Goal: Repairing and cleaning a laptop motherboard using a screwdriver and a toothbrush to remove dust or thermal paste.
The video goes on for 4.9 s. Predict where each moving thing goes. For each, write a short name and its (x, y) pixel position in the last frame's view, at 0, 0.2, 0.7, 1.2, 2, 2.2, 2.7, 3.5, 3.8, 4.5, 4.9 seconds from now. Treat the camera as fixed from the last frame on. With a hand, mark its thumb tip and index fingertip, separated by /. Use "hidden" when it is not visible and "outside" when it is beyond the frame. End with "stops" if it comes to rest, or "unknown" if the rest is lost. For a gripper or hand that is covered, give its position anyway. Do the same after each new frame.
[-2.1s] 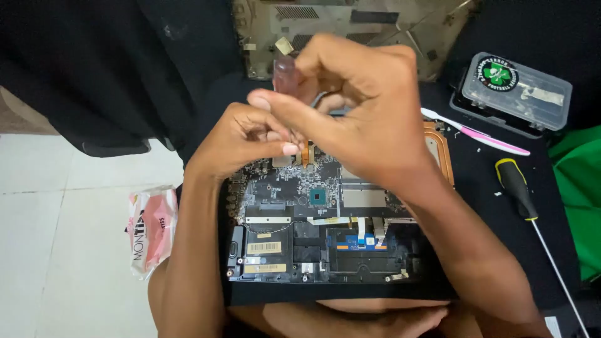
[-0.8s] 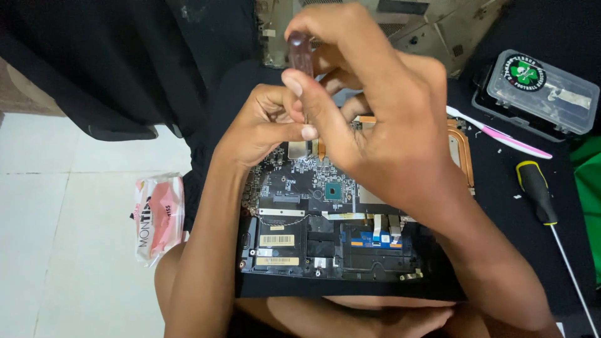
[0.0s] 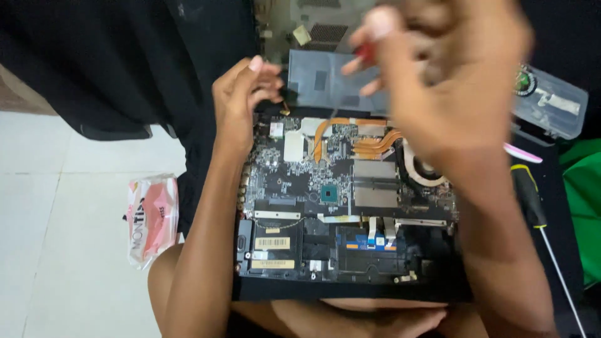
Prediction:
screwdriver with clear red handle: (364, 56) (528, 1) (386, 52) (356, 59) (337, 54) (338, 52) (317, 41) (285, 42) (286, 36) (259, 32) (268, 39)
left hand: (258, 61)/(280, 72) (234, 52)/(251, 73) (251, 57)/(260, 74) (305, 114)/(315, 100) (300, 114)/(307, 102) (298, 114)/(305, 103) (288, 113)/(297, 104) (278, 113)/(285, 105) (281, 111)/(286, 105) (280, 105)/(263, 112) (279, 110)/(278, 113)
right hand: (379, 16)/outside (563, 44)/outside outside (373, 18)/(391, 2) (329, 53)/(344, 8) (330, 52)/(342, 9) (300, 46)/(318, 31) outside outside (240, 69)/(261, 68) (263, 65)/(255, 79)

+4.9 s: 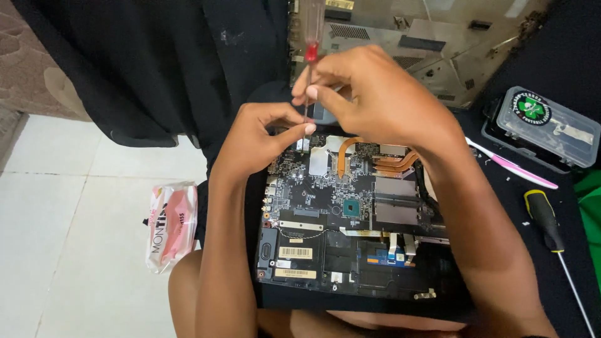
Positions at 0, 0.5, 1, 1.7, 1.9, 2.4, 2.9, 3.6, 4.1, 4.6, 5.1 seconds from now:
screwdriver with clear red handle: (311, 64) (309, 61) (299, 54) (327, 34) (331, 31) (349, 24) (298, 24) (297, 135) (295, 131) (302, 126) (522, 24)
left hand: (313, 127)/(311, 129) (316, 133)/(322, 128) (320, 133)/(291, 142) (293, 152)/(304, 141) (296, 155)/(305, 142) (298, 141)/(300, 140) (298, 119)/(302, 121) (286, 96)/(287, 93) (289, 99)/(290, 96) (288, 99)/(289, 94) (316, 120)/(324, 116)
right hand: (308, 87)/(298, 98) (309, 89)/(296, 94) (299, 94)/(317, 118) (307, 78)/(314, 98) (309, 76)/(316, 98) (322, 61)/(327, 86) (343, 67)/(321, 78) (314, 154)/(308, 140) (311, 163)/(311, 148) (327, 162)/(323, 143) (491, 45)/(492, 52)

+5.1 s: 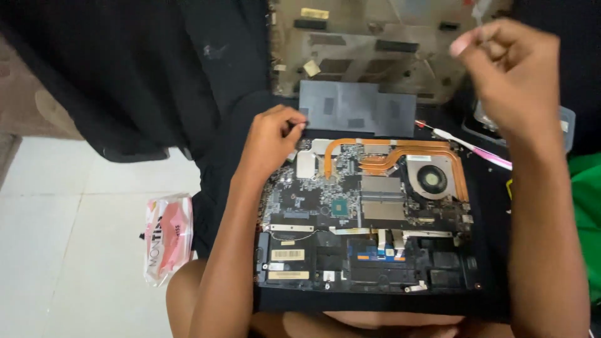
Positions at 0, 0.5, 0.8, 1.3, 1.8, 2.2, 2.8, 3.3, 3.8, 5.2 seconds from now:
screwdriver with clear red handle: (481, 23) outside (515, 3) (512, 5) (519, 19) (501, 17) (415, 162) (441, 183) stops
pink and white toothbrush: (485, 155) (485, 155) (485, 155) (485, 155) (485, 155) (485, 155) (485, 155) (481, 157) (491, 132) (354, 135)
small green wireless card with white label: (291, 157) (291, 157) (291, 157) (290, 156) (277, 134) (277, 119) (301, 127) (297, 125) (296, 125) (299, 129)
left hand: (301, 125)/(307, 120) (277, 123)/(283, 117) (269, 121)/(283, 110) (299, 167)/(282, 156) (265, 134)/(269, 149) (270, 117)/(272, 131) (293, 130)/(295, 124) (291, 125)/(298, 118) (290, 124)/(300, 116) (292, 125)/(306, 119)
right hand: (456, 44)/(456, 51) (468, 27)/(473, 40) (474, 25)/(476, 39) (477, 25)/(480, 44) (477, 26)/(480, 34) (465, 33)/(472, 54) (399, 167)/(395, 162) (493, 157)/(498, 146) (491, 138)/(494, 133) (361, 141)/(356, 135)

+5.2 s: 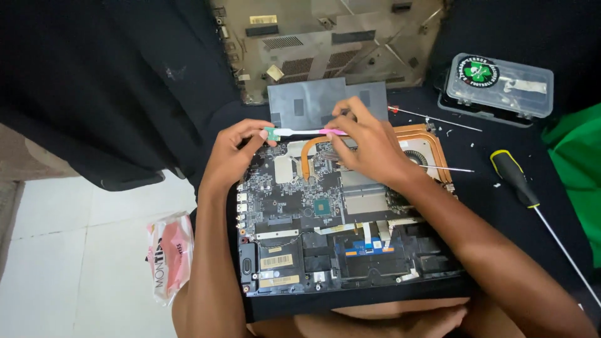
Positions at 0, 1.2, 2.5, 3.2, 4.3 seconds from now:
pink and white toothbrush: (327, 131) (301, 158) (311, 133) (326, 131) (322, 148)
left hand: (264, 132)/(276, 123) (254, 126)/(265, 116) (267, 130)/(271, 120) (261, 125)/(270, 127) (274, 155)/(276, 138)
right hand: (334, 136)/(328, 131) (314, 159)/(309, 158) (321, 134)/(316, 134) (332, 137)/(326, 130) (334, 150)/(323, 147)

